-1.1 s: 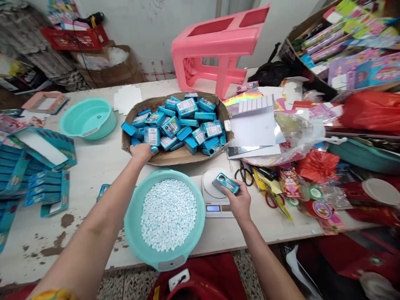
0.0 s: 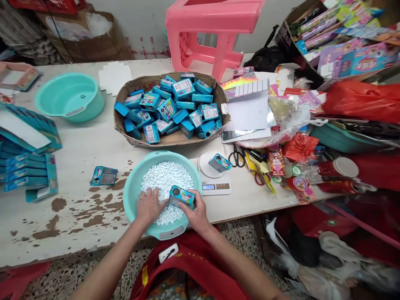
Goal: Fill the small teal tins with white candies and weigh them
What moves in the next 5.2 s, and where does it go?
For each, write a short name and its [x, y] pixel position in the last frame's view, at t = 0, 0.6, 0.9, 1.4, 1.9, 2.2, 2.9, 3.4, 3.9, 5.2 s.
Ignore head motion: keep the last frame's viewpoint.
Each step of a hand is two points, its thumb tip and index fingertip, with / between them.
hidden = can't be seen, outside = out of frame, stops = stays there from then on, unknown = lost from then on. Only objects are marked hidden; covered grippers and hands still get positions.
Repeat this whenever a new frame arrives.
small teal candy tin: [182, 197] [178, 194] [167, 206] [172, 207] [174, 204] [175, 202] [198, 200] [182, 194] [168, 207] [176, 198]
left hand: [166, 198]/[157, 189] [163, 189]/[162, 189] [153, 181]/[154, 185] [156, 177]/[157, 185] [160, 178]/[161, 185] [160, 178]/[163, 183] [181, 182]/[181, 179] [168, 204]/[169, 200] [152, 182]/[153, 185] [160, 175]/[160, 183]
right hand: [181, 203]/[187, 193] [178, 198]/[182, 188] [168, 208]/[168, 197] [169, 208]/[170, 196] [171, 207]/[173, 195] [172, 205]/[173, 193] [196, 204]/[202, 190] [183, 198]/[188, 186] [168, 208]/[168, 197] [170, 204]/[173, 192]

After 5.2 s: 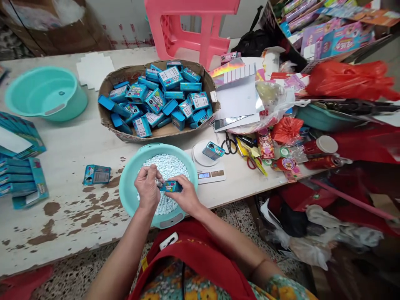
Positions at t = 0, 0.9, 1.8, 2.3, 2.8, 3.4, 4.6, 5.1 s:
small teal candy tin: [213, 151] [213, 151] [213, 151] [213, 151] [213, 151] [213, 151] [212, 146] [101, 151]
small teal candy tin: [170, 186] [206, 184] [238, 176] [239, 186] [238, 190] [238, 187] [233, 171] [211, 152]
left hand: [152, 165]/[153, 173] [179, 162]/[175, 167] [221, 140]/[214, 142] [216, 185]/[212, 190] [216, 207]/[211, 203] [211, 144]/[207, 148] [209, 148]/[206, 147] [100, 157]/[96, 162]
right hand: [165, 194]/[168, 182] [208, 191]/[211, 179] [241, 179]/[244, 172] [241, 188]/[245, 183] [239, 194]/[243, 188] [241, 191]/[245, 185] [235, 173]/[239, 168] [214, 158]/[220, 148]

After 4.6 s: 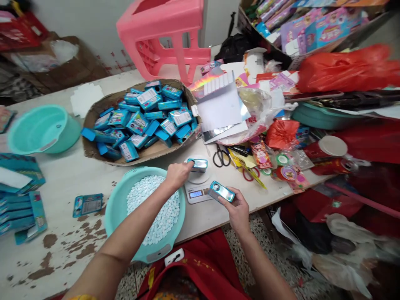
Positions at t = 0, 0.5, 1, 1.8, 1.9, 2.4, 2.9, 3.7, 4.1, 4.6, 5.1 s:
small teal candy tin: [198, 165] [89, 184] [99, 193] stops
small teal candy tin: [222, 192] [197, 171] [196, 172] [177, 186] [168, 196] [159, 204] [185, 189] [200, 168] [200, 168] [200, 168] [149, 184]
small teal candy tin: [129, 151] [129, 151] [129, 151] [129, 151] [129, 151] [129, 151] [129, 151] [138, 186] [161, 225] [199, 230] [220, 208]
left hand: [192, 169]/[191, 167] [82, 193]/[80, 197] [107, 196]/[109, 202] [127, 185]/[134, 199] [122, 184]/[131, 200] [122, 191]/[134, 191] [108, 168]/[111, 166] [122, 189]/[115, 185] [140, 230]/[140, 226] [178, 192]/[178, 178] [140, 196]/[131, 183]
right hand: [221, 197]/[227, 188] [197, 180]/[205, 168] [217, 185]/[217, 180] [173, 195]/[176, 182] [164, 204]/[166, 190] [153, 214]/[153, 200] [178, 195]/[182, 183] [183, 214]/[190, 196] [159, 239]/[170, 218] [203, 247]/[212, 224] [223, 214]/[228, 195]

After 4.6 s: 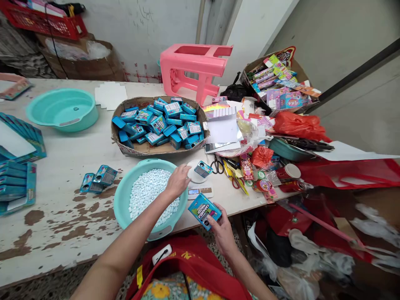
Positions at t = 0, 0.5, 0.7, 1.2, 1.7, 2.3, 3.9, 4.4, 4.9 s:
small teal candy tin: [105, 175] [105, 175] [105, 175] [105, 175] [107, 175] [70, 188] stops
small teal candy tin: [203, 169] [170, 170] [76, 223] [73, 184] [39, 213] stops
small teal candy tin: [91, 183] [91, 183] [91, 183] [91, 183] [83, 182] [56, 205] [52, 201] stops
small teal candy tin: [204, 212] [221, 198] [216, 191] [189, 201] [189, 203] [189, 199] hidden [86, 216] [87, 216]
teal display tray partly filled with tins: [16, 186] [16, 186] [16, 186] [16, 186] [16, 186] [16, 186] [13, 189] outside outside
left hand: [190, 181]/[193, 170] [172, 172]/[165, 162] [79, 221]/[64, 223] [70, 186]/[58, 182] [103, 177]/[88, 171] [61, 206]/[37, 201] [4, 205]/outside outside outside
right hand: [211, 218]/[215, 207] [225, 198]/[228, 189] [220, 191]/[224, 181] [197, 200]/[194, 194] [186, 213]/[194, 199] [187, 206]/[193, 199] unknown

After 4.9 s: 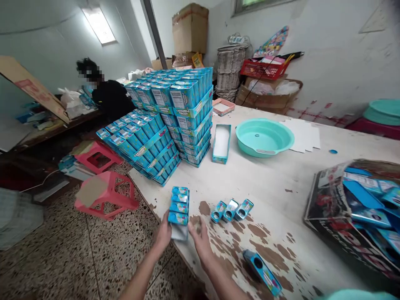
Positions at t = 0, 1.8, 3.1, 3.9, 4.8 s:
small teal candy tin: [262, 272] [262, 272] hidden outside outside
left hand: [169, 225]/[172, 211] [227, 215]/[213, 192] unknown
right hand: [192, 224]/[199, 216] [262, 220]/[266, 197] outside/[354, 293] unknown

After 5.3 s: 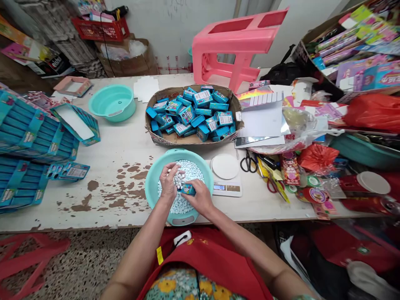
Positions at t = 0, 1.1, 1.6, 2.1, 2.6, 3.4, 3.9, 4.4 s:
small teal candy tin: [186, 189] [188, 182] [198, 177] [199, 174] [184, 187] [185, 184] [185, 181] [188, 177]
left hand: [176, 166]/[174, 164] [177, 167]/[178, 166] [187, 180]/[186, 175] [186, 200]/[186, 197] [170, 170]/[171, 174] [171, 165]/[172, 169] [169, 165]/[173, 171] [172, 173]/[171, 172]
right hand: [184, 192]/[185, 183] [184, 188]/[186, 179] [196, 182]/[200, 173] [196, 178]/[202, 171] [182, 191]/[183, 183] [182, 189]/[184, 181] [181, 188]/[184, 179] [188, 185]/[192, 175]

